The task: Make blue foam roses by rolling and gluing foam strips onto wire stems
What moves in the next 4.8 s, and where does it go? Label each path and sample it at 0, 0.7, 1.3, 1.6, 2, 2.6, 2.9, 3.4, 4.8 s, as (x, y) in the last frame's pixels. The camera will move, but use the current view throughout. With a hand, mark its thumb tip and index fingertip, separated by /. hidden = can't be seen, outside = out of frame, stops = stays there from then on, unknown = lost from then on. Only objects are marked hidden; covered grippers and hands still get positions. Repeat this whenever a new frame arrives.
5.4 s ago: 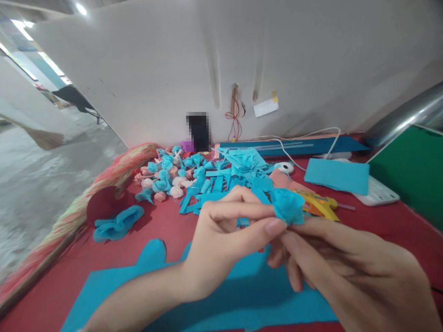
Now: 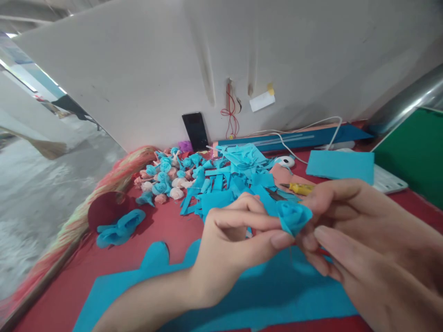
blue foam rose on wire stem: (294, 218) (287, 216) (281, 207) (273, 201) (274, 203) (269, 198) (262, 186) (260, 181) (278, 187)
left hand: (295, 238)/(297, 249) (282, 230)/(288, 240) (281, 227)/(278, 233) (272, 218)/(267, 218) (271, 221)/(267, 217) (268, 215)/(266, 216) (264, 203)/(260, 212) (264, 196)/(258, 209) (268, 202)/(276, 215)
right hand: (302, 219)/(304, 222) (297, 208)/(292, 214) (307, 208)/(306, 213) (307, 192)/(290, 201) (305, 210)/(291, 209) (316, 198)/(317, 216) (310, 175)/(298, 184) (284, 163)/(282, 172) (266, 222)/(268, 234)

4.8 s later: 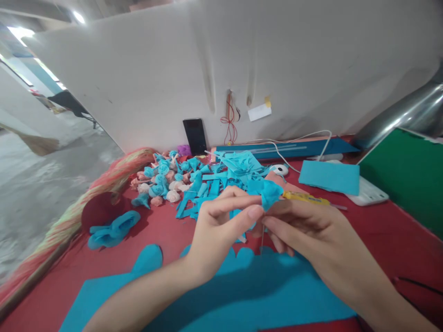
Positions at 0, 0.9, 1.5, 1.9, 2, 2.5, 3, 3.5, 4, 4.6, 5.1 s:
blue foam rose on wire stem: (271, 194) (285, 225) (278, 244) (280, 248) (280, 247) (277, 245) (283, 229) (274, 222) (271, 212) (240, 190) (231, 189)
left hand: (262, 207)/(268, 219) (275, 230)/(278, 217) (263, 227)/(273, 224) (277, 234)/(277, 226) (281, 239)/(277, 227) (270, 235)/(274, 227) (306, 261)/(285, 216) (278, 240)/(282, 236) (271, 224)/(275, 230) (242, 183)/(244, 196) (230, 175)/(230, 169)
right hand: (260, 225)/(261, 236) (265, 222)/(258, 233) (263, 225)/(256, 247) (268, 233)/(250, 234) (268, 231)/(248, 235) (268, 228)/(247, 235) (267, 223)/(258, 244) (261, 223)/(252, 245) (263, 223)/(259, 245) (222, 254)/(209, 242) (153, 256)/(157, 239)

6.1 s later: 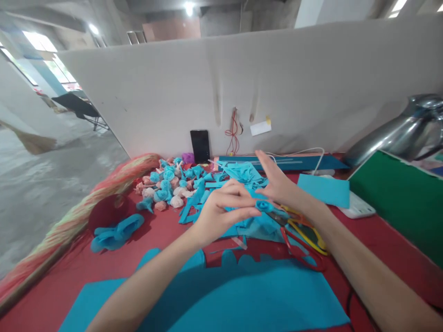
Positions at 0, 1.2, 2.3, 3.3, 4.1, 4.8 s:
blue foam rose on wire stem: (264, 207) (258, 197) (260, 201) (275, 220) (277, 235) (277, 232)
left hand: (264, 215)/(266, 220) (252, 202)/(250, 225) (274, 221)/(258, 218) (277, 232)/(284, 208) (282, 238)/(282, 225) (286, 244)/(283, 224)
right hand: (253, 174)/(251, 163) (255, 228)/(244, 235) (253, 228)/(248, 242) (266, 221)/(256, 229) (267, 224)/(260, 244) (268, 225)/(257, 238)

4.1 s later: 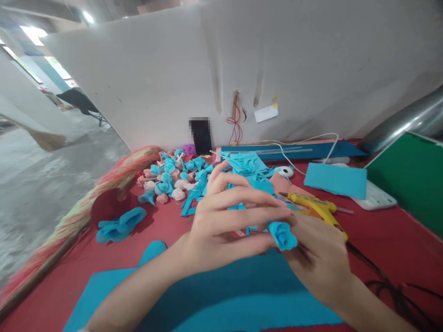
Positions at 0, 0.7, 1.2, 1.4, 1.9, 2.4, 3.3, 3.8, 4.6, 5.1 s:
blue foam rose on wire stem: (283, 235) (283, 231) (287, 231) (287, 233) (269, 201) (262, 192) (261, 192) (280, 217) (275, 206) (279, 214)
blue foam petal: hidden hidden hidden hidden hidden hidden (242, 230) (297, 206) hidden hidden
left hand: (290, 240)/(289, 225) (294, 245)/(291, 222) (274, 224)/(285, 225) (272, 220)/(282, 224) (261, 206)/(260, 203) (258, 201)/(252, 198) (259, 205)/(252, 201) (277, 231)/(279, 224) (271, 222)/(270, 217) (275, 229)/(273, 224)
right hand: (271, 221)/(262, 245) (273, 222)/(259, 237) (275, 219)/(249, 214) (273, 218)/(249, 208) (250, 218)/(247, 222) (229, 257)/(227, 248) (234, 232)/(238, 237) (301, 207)/(301, 196) (272, 239)/(277, 240) (280, 248)/(276, 240)

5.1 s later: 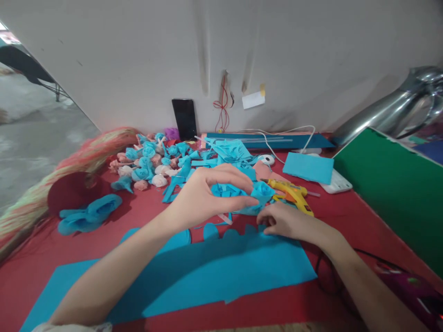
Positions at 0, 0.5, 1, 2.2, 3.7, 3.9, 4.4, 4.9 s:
blue foam rose on wire stem: (262, 193) (264, 194) (273, 210) (287, 201) (280, 209) (278, 208) (279, 195) (284, 200)
left hand: (257, 207)/(255, 203) (259, 213)/(257, 206) (274, 211)/(263, 210) (270, 214)/(273, 206) (282, 221)/(290, 222) (277, 217)/(289, 223) (260, 193)/(288, 189) (268, 208)/(281, 213)

